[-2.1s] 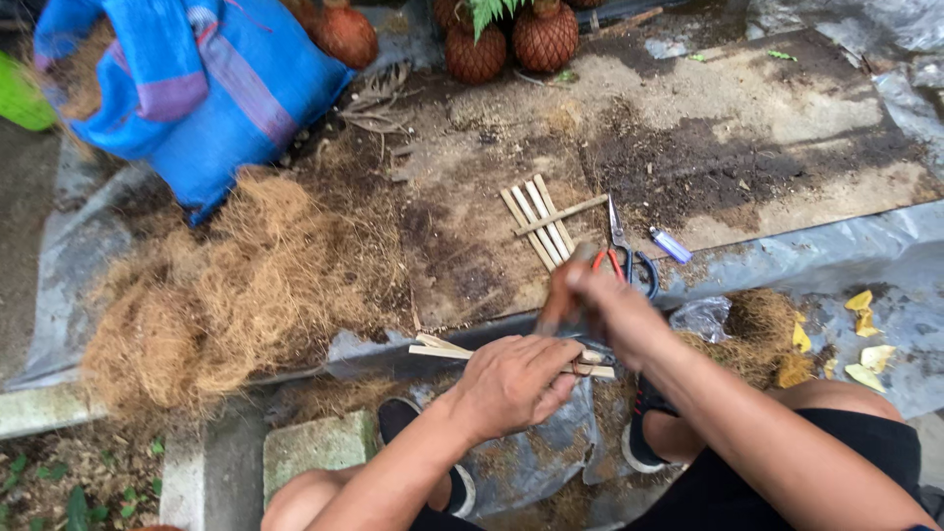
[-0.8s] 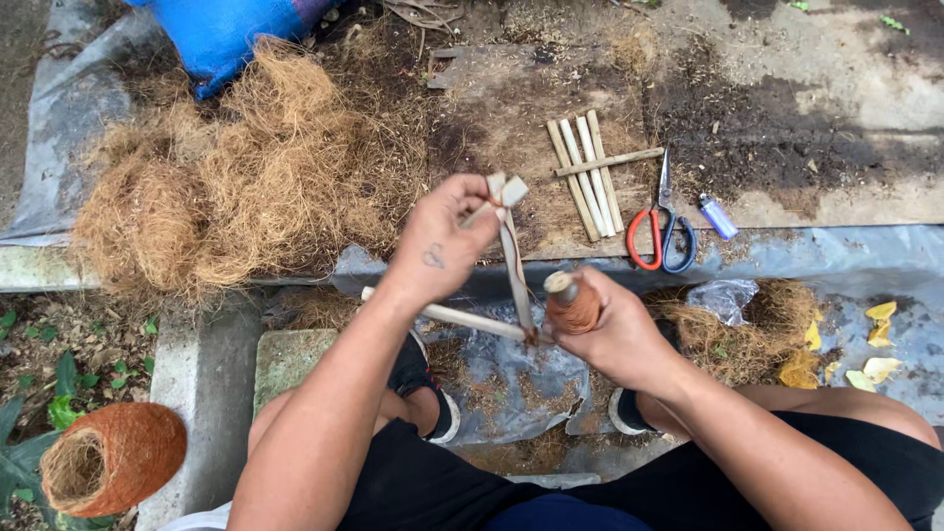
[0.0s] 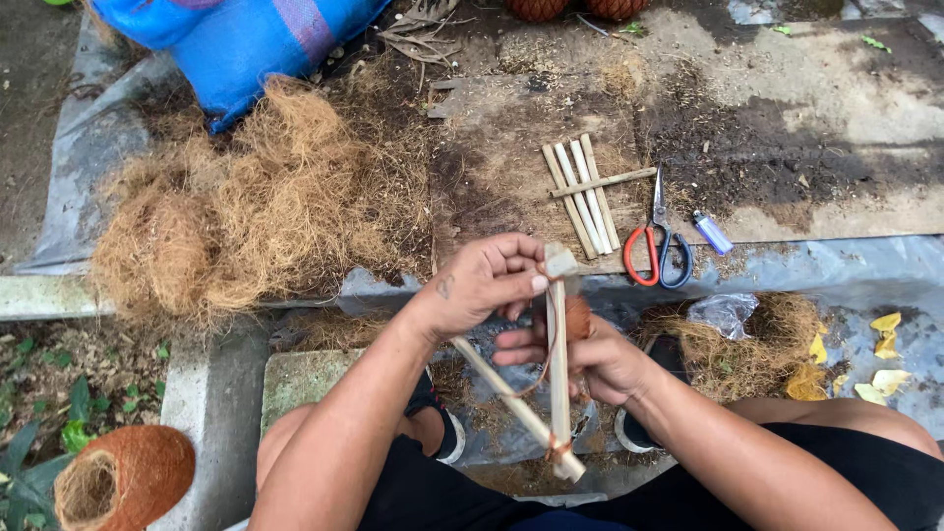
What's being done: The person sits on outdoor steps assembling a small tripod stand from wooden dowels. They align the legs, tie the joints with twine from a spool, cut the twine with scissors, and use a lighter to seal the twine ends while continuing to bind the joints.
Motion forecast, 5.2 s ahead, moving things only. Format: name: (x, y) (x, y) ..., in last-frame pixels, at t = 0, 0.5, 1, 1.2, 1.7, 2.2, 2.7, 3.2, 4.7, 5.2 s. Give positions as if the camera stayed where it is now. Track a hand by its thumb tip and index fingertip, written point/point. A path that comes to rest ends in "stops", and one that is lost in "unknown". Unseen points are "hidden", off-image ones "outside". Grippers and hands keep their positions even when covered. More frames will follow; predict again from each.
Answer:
triangular wooden stick frame: (558, 361) (528, 347) (532, 380) (522, 382) (536, 410) (456, 315) (529, 276) (523, 275) (518, 239) (530, 232)
spool of orange twine: (572, 322) (624, 277) (827, 188) (700, 286) (683, 266) (686, 261) (583, 317) (555, 300) (500, 271) (500, 267)
left hand: (544, 278)/(557, 262) (500, 254)/(516, 234) (532, 306)/(546, 287) (538, 315)/(549, 297) (558, 356)/(571, 336) (534, 294)/(532, 276) (512, 238)/(508, 228) (506, 241)/(499, 237) (487, 219)/(475, 199) (491, 229)/(477, 203)
right hand: (554, 355)/(519, 308) (608, 309)/(610, 297) (789, 209)/(791, 199) (670, 317)/(664, 285) (659, 292)/(662, 257) (656, 285)/(670, 248) (537, 316)/(558, 303) (521, 309)/(534, 296) (505, 288)/(512, 278) (504, 300)/(511, 274)

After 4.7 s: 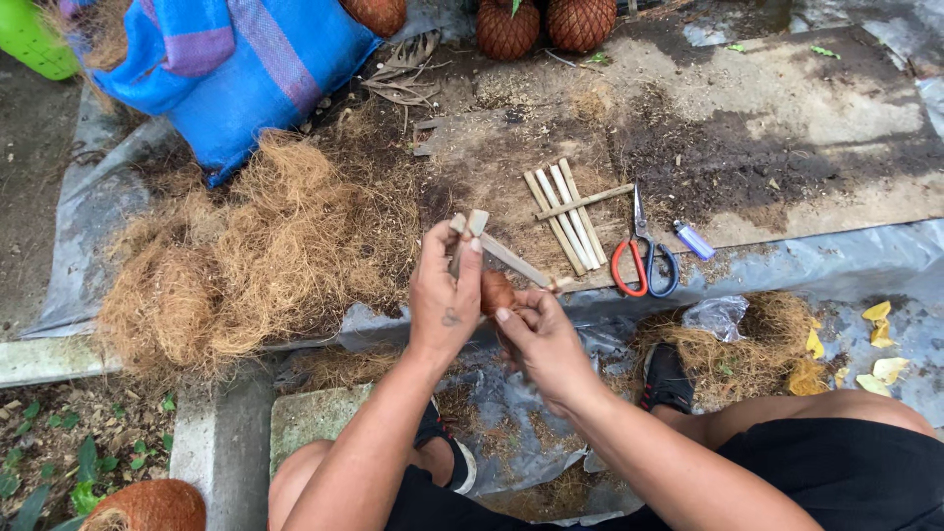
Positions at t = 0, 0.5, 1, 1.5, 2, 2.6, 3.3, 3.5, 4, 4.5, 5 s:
triangular wooden stick frame: (509, 263) (520, 255) (553, 294) (554, 285) (586, 328) (596, 354) (489, 374) (496, 400) (522, 409) (534, 426) (521, 390)
spool of orange twine: (496, 295) (494, 291) (502, 296) (506, 298) (540, 334) (574, 313) (624, 310) (724, 258) (661, 315) (642, 292) (652, 283)
left hand: (478, 246)/(464, 228) (482, 255)/(467, 232) (497, 269)/(492, 232) (483, 260)/(480, 236) (531, 300)/(529, 270) (549, 316)/(554, 283) (439, 272)/(461, 258) (473, 299)/(494, 290) (534, 351)/(537, 340) (552, 384)/(559, 360) (531, 348)/(536, 337)
right hand: (501, 311)/(508, 300) (501, 323)/(506, 296) (505, 318)/(510, 294) (514, 382)/(534, 331) (567, 286)/(543, 311) (596, 269)/(560, 272) (628, 339)/(585, 295) (727, 227)/(695, 230) (653, 343)/(639, 321) (611, 316)/(649, 314) (619, 298)/(655, 302)

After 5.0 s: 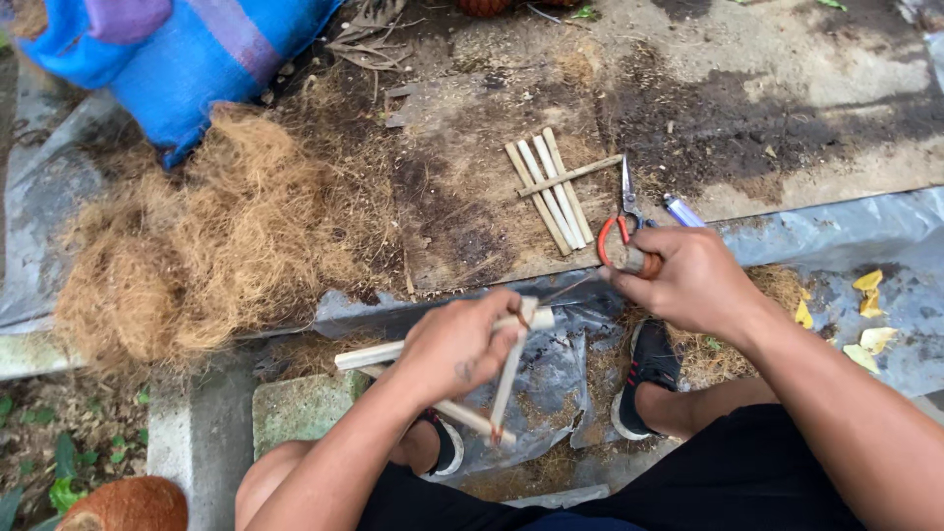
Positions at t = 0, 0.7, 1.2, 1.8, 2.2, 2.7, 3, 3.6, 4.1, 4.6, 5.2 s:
triangular wooden stick frame: (504, 376) (524, 307) (532, 310) (519, 284) (515, 264) (540, 270) (555, 274) (522, 274) (521, 365) (510, 388) (496, 375)
spool of orange twine: (640, 263) (537, 359) (502, 360) (610, 284) (507, 294) (496, 275) (489, 264) (476, 241) stops
left hand: (514, 333)/(520, 320) (505, 271)/(500, 267) (512, 274)/(507, 272) (484, 237)/(476, 233) (479, 231)/(476, 235) (493, 238)/(487, 237) (505, 230)/(497, 222) (500, 227)/(494, 216) (509, 285)/(515, 273) (520, 333)/(520, 314) (505, 315)/(503, 302)
right hand: (606, 279)/(643, 282) (513, 369)/(520, 326) (498, 380)/(503, 320) (637, 285)/(620, 252) (506, 329)/(504, 290) (508, 316)/(502, 295) (512, 309)/(509, 293) (546, 290)/(544, 287) (542, 270)/(536, 277) (559, 289)/(557, 290) (563, 305)/(557, 297)

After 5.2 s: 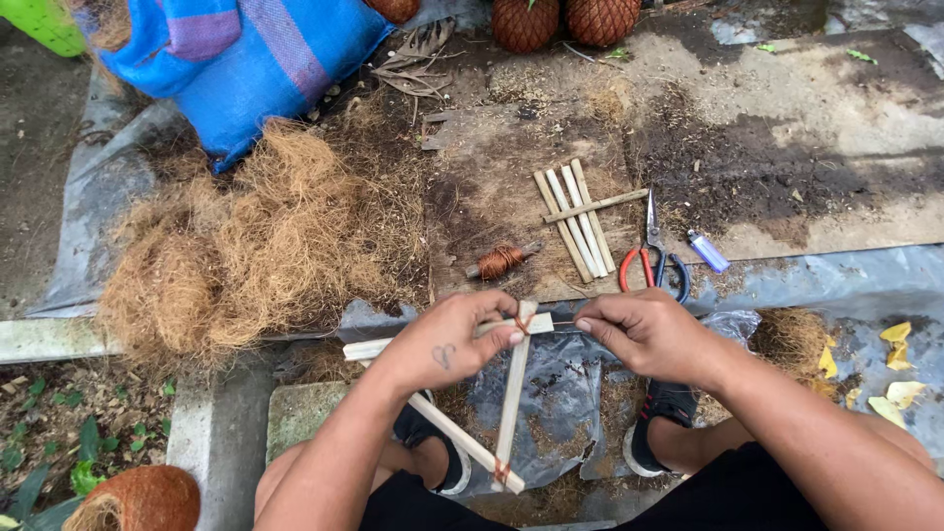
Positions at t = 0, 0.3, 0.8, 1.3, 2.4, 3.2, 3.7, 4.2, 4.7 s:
triangular wooden stick frame: (512, 395) (500, 384) (510, 396) (482, 405) (501, 386) (544, 404) (561, 373) (515, 385) (500, 386)
left hand: (525, 336)/(522, 323) (517, 331)/(508, 311) (525, 343)/(529, 333) (542, 370)/(529, 378) (517, 330)/(511, 325) (529, 335)/(526, 336) (527, 311)/(519, 276) (518, 294)/(530, 274) (520, 301)/(527, 287)
right hand: (582, 331)/(576, 323) (582, 352)/(579, 344) (573, 379)/(575, 368) (571, 362)/(568, 358) (566, 353)/(556, 343) (538, 324)/(532, 326) (552, 310)/(562, 308) (531, 343)/(546, 318) (534, 349)/(541, 329)

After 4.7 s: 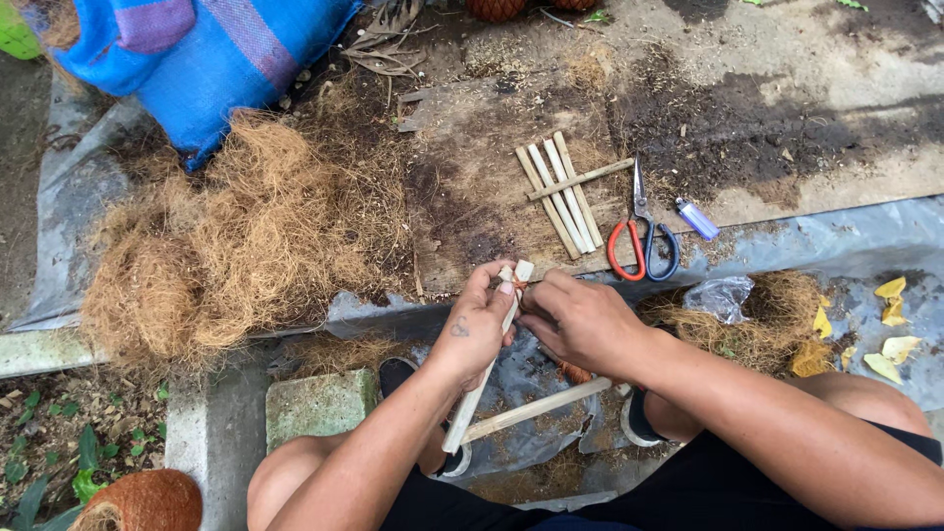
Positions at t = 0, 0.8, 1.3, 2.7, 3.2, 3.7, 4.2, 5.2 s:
triangular wooden stick frame: (494, 369) (531, 388) (525, 317) (517, 274) (540, 284) (536, 276) (499, 340) (540, 469)
left hand: (509, 282)/(516, 267) (525, 303)/(533, 280) (523, 315)/(524, 304) (518, 297)/(514, 300) (540, 309)/(529, 300) (511, 287)/(511, 295) (488, 312)/(486, 320) (516, 456)/(508, 466)
right hand: (526, 329)/(532, 309) (541, 319)/(547, 312) (536, 319)/(544, 312) (536, 301)/(531, 299) (548, 295)/(541, 297) (534, 305)/(532, 308) (531, 353)/(522, 351) (576, 487)/(629, 483)

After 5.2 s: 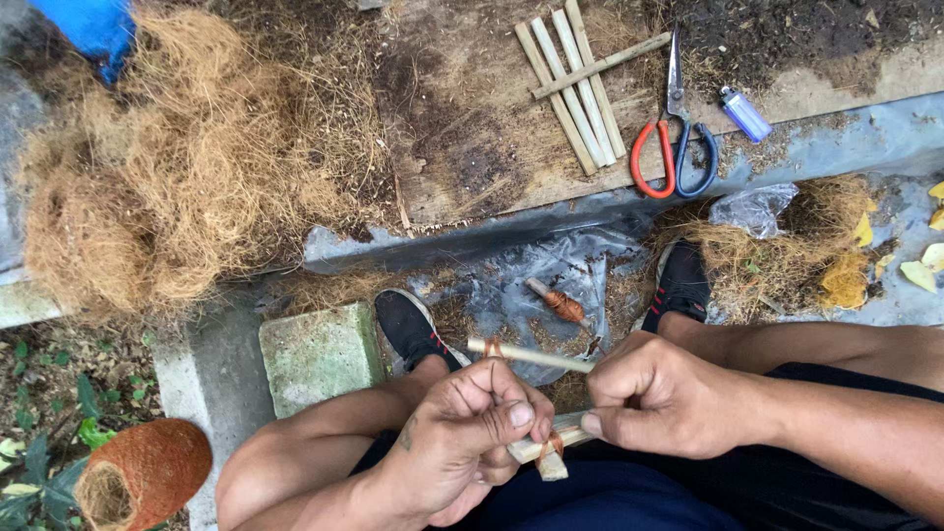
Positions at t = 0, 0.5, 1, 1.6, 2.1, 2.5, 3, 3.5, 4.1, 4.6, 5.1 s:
triangular wooden stick frame: (549, 413) (549, 383) (560, 330) (548, 318) (554, 299) (567, 323) (561, 326) (553, 355) (552, 370) (499, 154) (506, 190)
left hand: (523, 404)/(515, 413) (533, 377)/(525, 383) (538, 302)/(532, 313) (539, 298)/(539, 307) (549, 301)/(541, 317) (553, 296)/(564, 334) (549, 332)/(547, 343) (512, 318)/(525, 325) (526, 327)/(528, 343) (484, 186)/(484, 193) (525, 218)/(526, 228)
right hand: (587, 428)/(644, 423) (581, 386)/(626, 383) (552, 332)/(545, 313) (552, 314)/(556, 314) (583, 295)/(575, 289) (585, 303)/(576, 296) (596, 298)/(594, 285) (583, 329)/(616, 340) (588, 347)/(644, 355) (521, 192)/(535, 195) (553, 224)/(552, 220)

